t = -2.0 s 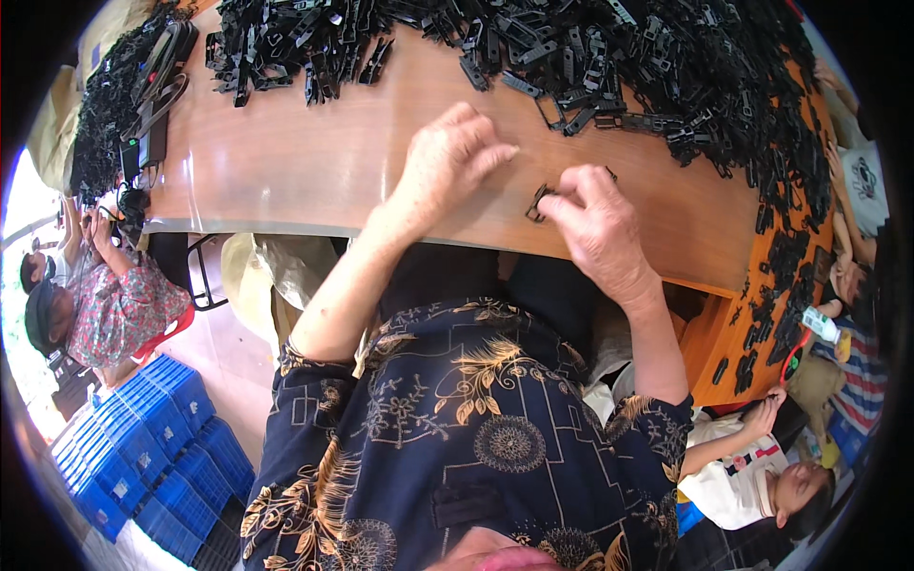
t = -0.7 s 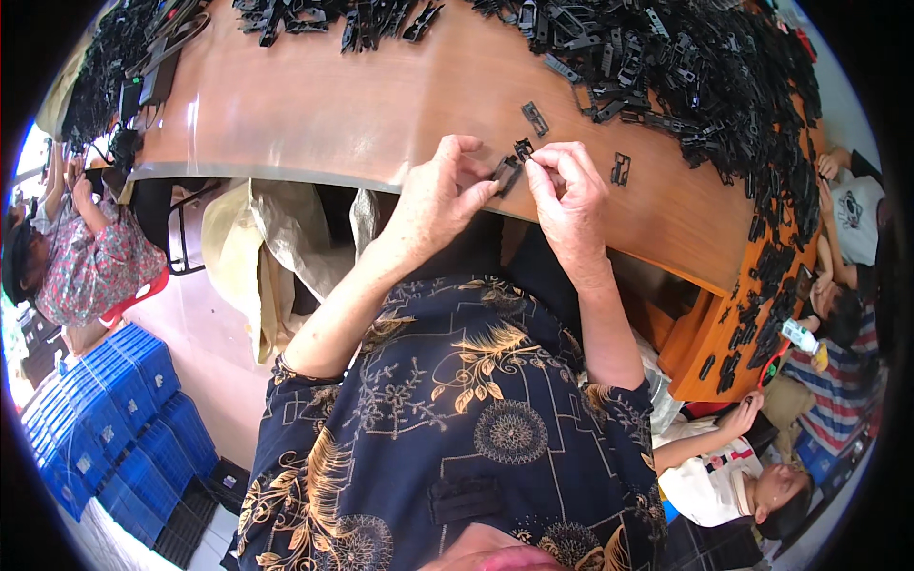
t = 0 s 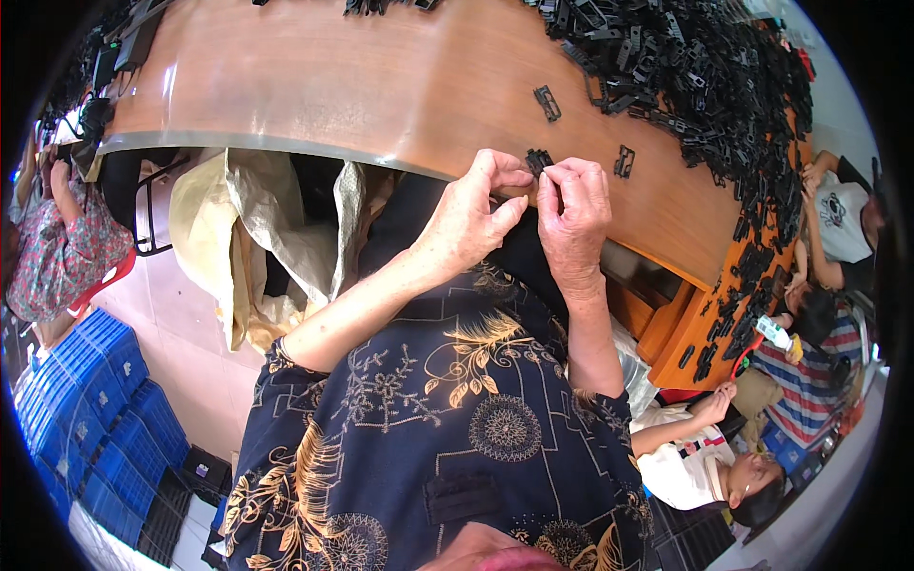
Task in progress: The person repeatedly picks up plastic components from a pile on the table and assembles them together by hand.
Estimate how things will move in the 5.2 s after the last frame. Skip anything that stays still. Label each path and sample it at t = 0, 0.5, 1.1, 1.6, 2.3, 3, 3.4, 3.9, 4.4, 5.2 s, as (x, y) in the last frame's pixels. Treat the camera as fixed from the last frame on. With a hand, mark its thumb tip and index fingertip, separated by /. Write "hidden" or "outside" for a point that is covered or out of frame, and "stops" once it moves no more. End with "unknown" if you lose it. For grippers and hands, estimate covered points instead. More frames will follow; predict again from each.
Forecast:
small black plastic buckle frame: (538, 161) (538, 167) (533, 159) (543, 165) (553, 172) (533, 171) (529, 168) (525, 189) (530, 205) hidden
black plastic clip lever: hidden outside outside (463, 44) (533, 179) (527, 161) (525, 158) (522, 188) (527, 201) hidden
left hand: (522, 198)/(514, 168) (305, 189)/(298, 186) (438, 6)/outside (431, 44)/(438, 28) (535, 198)/(544, 166) (510, 148)/(522, 147) (505, 144)/(517, 144) (532, 204)/(529, 186) (544, 218)/(539, 215) (534, 101)/(544, 80)
right hand: (547, 177)/(552, 174) (540, 184)/(547, 171) (554, 184)/(548, 152) (556, 173)/(558, 156) (567, 178)/(557, 162) (554, 177)/(546, 159) (548, 184)/(544, 167) (547, 207)/(548, 191) (551, 212)/(551, 200) (633, 177)/(627, 163)

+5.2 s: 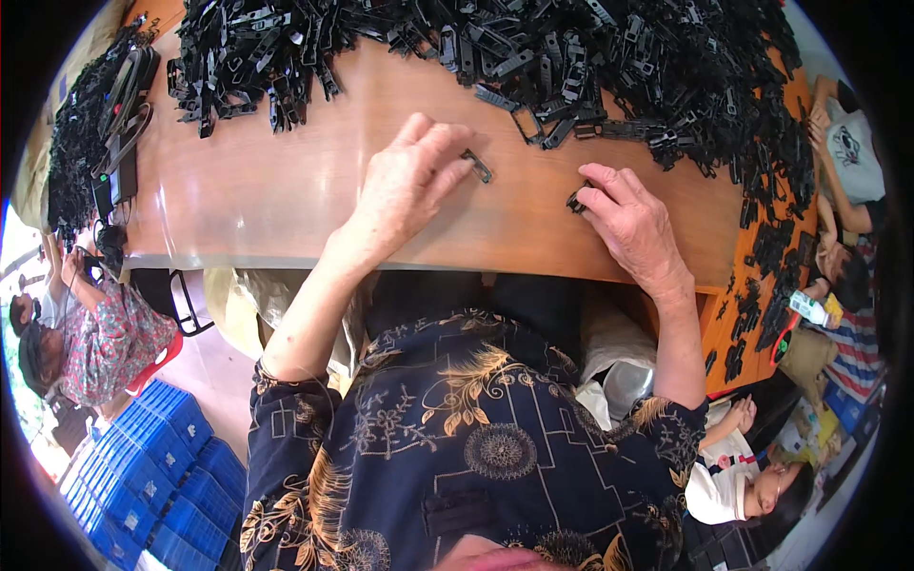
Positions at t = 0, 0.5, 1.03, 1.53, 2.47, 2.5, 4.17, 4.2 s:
small black plastic buckle frame: (577, 201) (574, 189) (564, 174) (517, 198) (460, 206) (465, 200) (445, 285) (443, 287)
small black plastic buckle frame: (477, 167) (499, 169) stops
black plastic rectangular loop: hidden (498, 103) (488, 123) (508, 205) hidden hidden hidden hidden
black plastic clip lever: hidden hidden hidden hidden (338, 83) (348, 80) (433, 286) (431, 288)
left hand: (465, 167)/(469, 140) (489, 120)/(483, 106) (479, 145)/(467, 148) (496, 220)/(495, 217) (326, 89)/(334, 69) (328, 87)/(336, 69) (462, 293)/(447, 242) (458, 295)/(444, 245)
right hand: (598, 206)/(586, 194) (592, 202)/(587, 193) (565, 194)/(565, 189) (524, 213)/(519, 206) (478, 213)/(471, 193) (480, 209)/(473, 190) (468, 289)/(466, 272) (465, 292)/(463, 277)

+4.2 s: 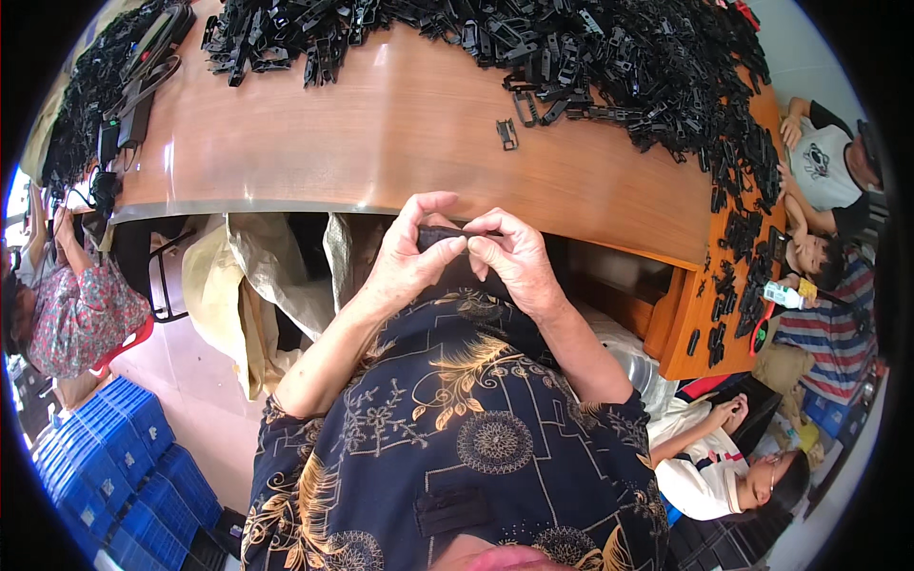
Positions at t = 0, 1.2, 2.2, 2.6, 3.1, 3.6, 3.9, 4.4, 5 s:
small black plastic buckle frame: (507, 134) (507, 134) (486, 148) (478, 166) (464, 181) (457, 165) (476, 182) (490, 190) (424, 173)
black plastic rectangular loop: (524, 108) (520, 128) (483, 149) hidden hidden hidden hidden hidden hidden
black plastic clip lever: hidden hidden hidden hidden (332, 51) (432, 139) (464, 174) (474, 188) hidden
left hand: (463, 243)/(451, 200) (465, 140)/(467, 125) (479, 167)/(477, 142) (409, 113)/(394, 105) (338, 60)/(320, 46) (426, 154)/(433, 111) (456, 187)/(461, 152) (499, 202)/(486, 155) (411, 123)/(418, 148)
right hand: (469, 242)/(467, 230) (503, 163)/(514, 149) (509, 162)/(502, 147) (494, 180)/(490, 158) (477, 189)/(475, 170) (471, 161)/(461, 153) (485, 181)/(479, 173) (510, 198)/(505, 183) (593, 133)/(598, 108)

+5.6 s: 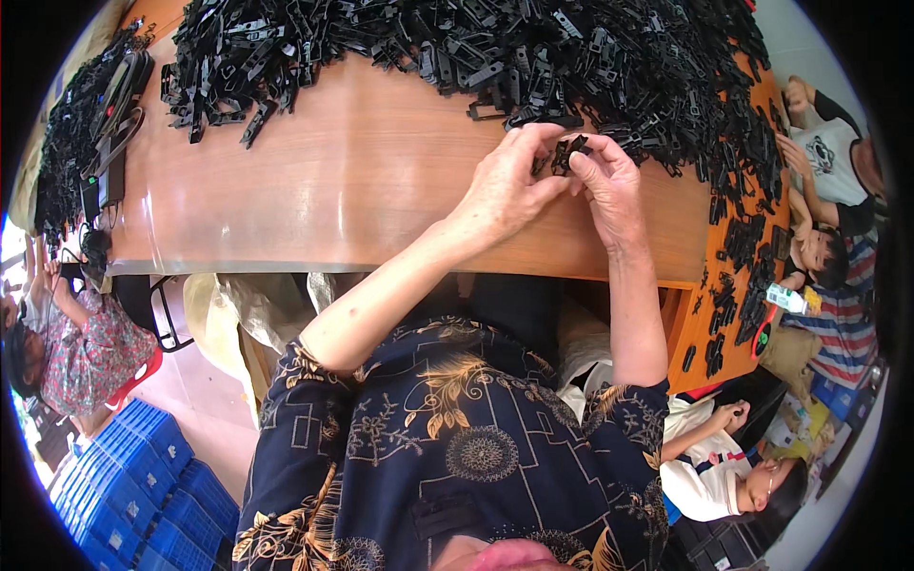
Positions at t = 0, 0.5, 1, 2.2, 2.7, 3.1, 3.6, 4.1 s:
small black plastic buckle frame: (574, 151) (578, 154) (571, 163) (530, 217) (469, 219) (510, 220) (507, 218) (459, 210)
black plastic clip lever: (257, 123) (257, 123) (257, 123) (257, 123) (297, 143) (341, 143) (328, 145) (328, 145)
black plastic rectangular loop: hidden hidden hidden hidden hidden hidden (481, 108) (449, 211)
left hand: (561, 173)/(552, 133) (574, 166)/(556, 148) (545, 154)/(544, 148) (305, 120)/(298, 102) (299, 157)/(289, 149) (337, 156)/(325, 145) (470, 118)/(469, 105) (450, 221)/(451, 191)
right hand: (570, 157)/(573, 139) (578, 159)/(573, 155) (580, 168)/(566, 147) (533, 209)/(532, 190) (487, 214)/(483, 212) (527, 223)/(522, 213) (517, 230)/(517, 223) (480, 220)/(477, 212)

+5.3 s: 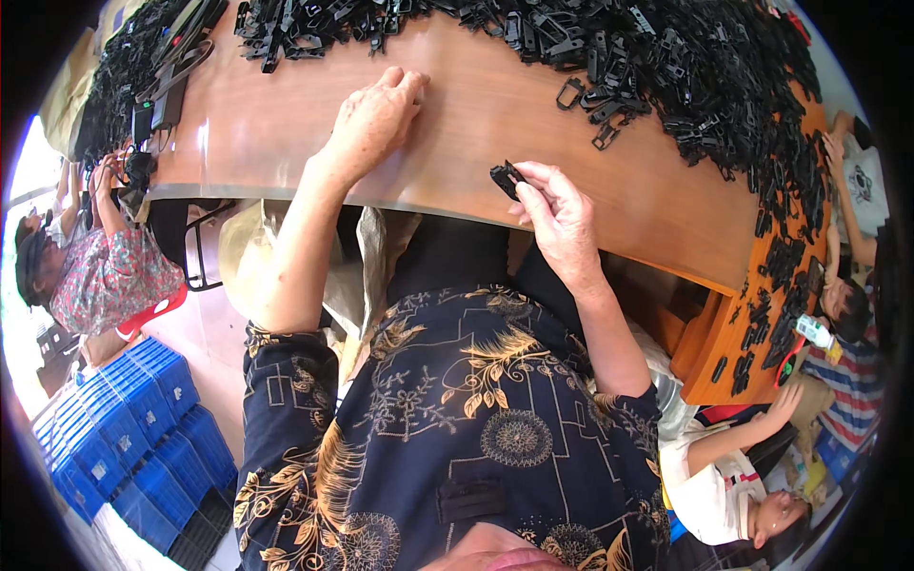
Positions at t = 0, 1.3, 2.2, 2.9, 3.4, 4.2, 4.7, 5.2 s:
small black plastic buckle frame: (507, 180) (394, 196) (372, 224) (348, 275) hidden hidden hidden hidden
black plastic clip lever: hidden (379, 192) (350, 230) (334, 279) hidden hidden hidden hidden
small black plastic buckle frame: (606, 137) (606, 137) (606, 137) (606, 137) (609, 141) (565, 132) (533, 139) (531, 141)
black plastic rectangular loop: (570, 94) (570, 94) (570, 94) (570, 94) (570, 94) (543, 120) (528, 138) hidden
left hand: (412, 104)/(415, 78) (357, 176)/(375, 173) (371, 230)/(378, 228) (360, 277)/(362, 275) (370, 193)/(365, 183) (532, 125)/(528, 98) (535, 154)/(534, 128) (533, 142)/(521, 134)
right hand: (519, 187)/(516, 168) (406, 199)/(406, 189) (381, 231)/(378, 222) (357, 268)/(360, 262) (592, 153)/(617, 146) (567, 154)/(575, 151) (546, 159)/(550, 153) (538, 161)/(541, 141)

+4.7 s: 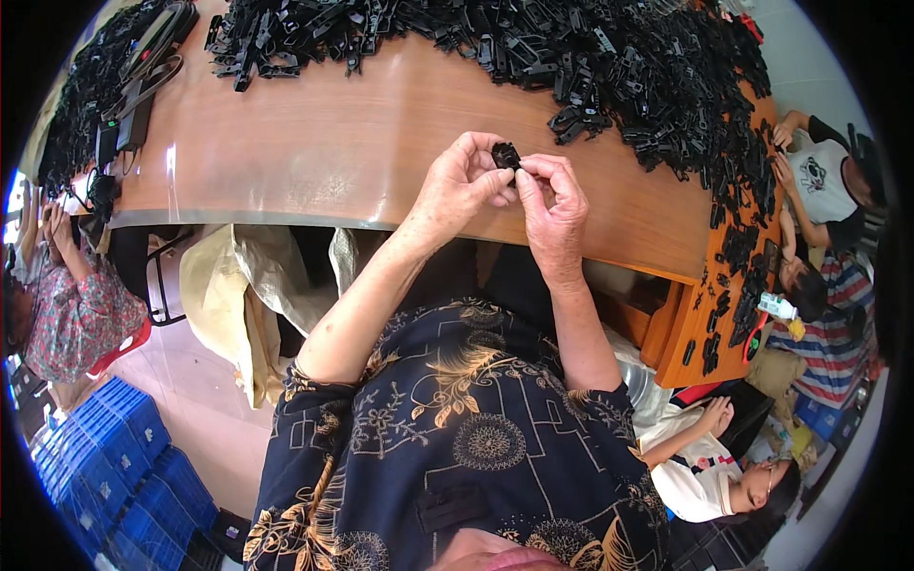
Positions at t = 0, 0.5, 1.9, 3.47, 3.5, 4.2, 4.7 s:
small black plastic buckle frame: (506, 156) (502, 154) (481, 146) (420, 229) (418, 228) hidden hidden
black plastic clip lever: hidden hidden (452, 125) (400, 231) (397, 230) hidden hidden
small black plastic buckle frame: hidden hidden hidden hidden hidden (591, 136) (597, 157)
left hand: (508, 169)/(505, 145) (503, 158)/(491, 151) (442, 138)/(449, 134) (429, 235)/(412, 188) (424, 236)/(408, 189) (259, 269)/(252, 263) (447, 72)/(464, 59)
right hand: (518, 174)/(522, 167) (508, 175)/(511, 157) (500, 147)/(480, 132) (435, 223)/(434, 215) (430, 223)/(431, 217) (591, 143)/(591, 134) (604, 170)/(607, 163)

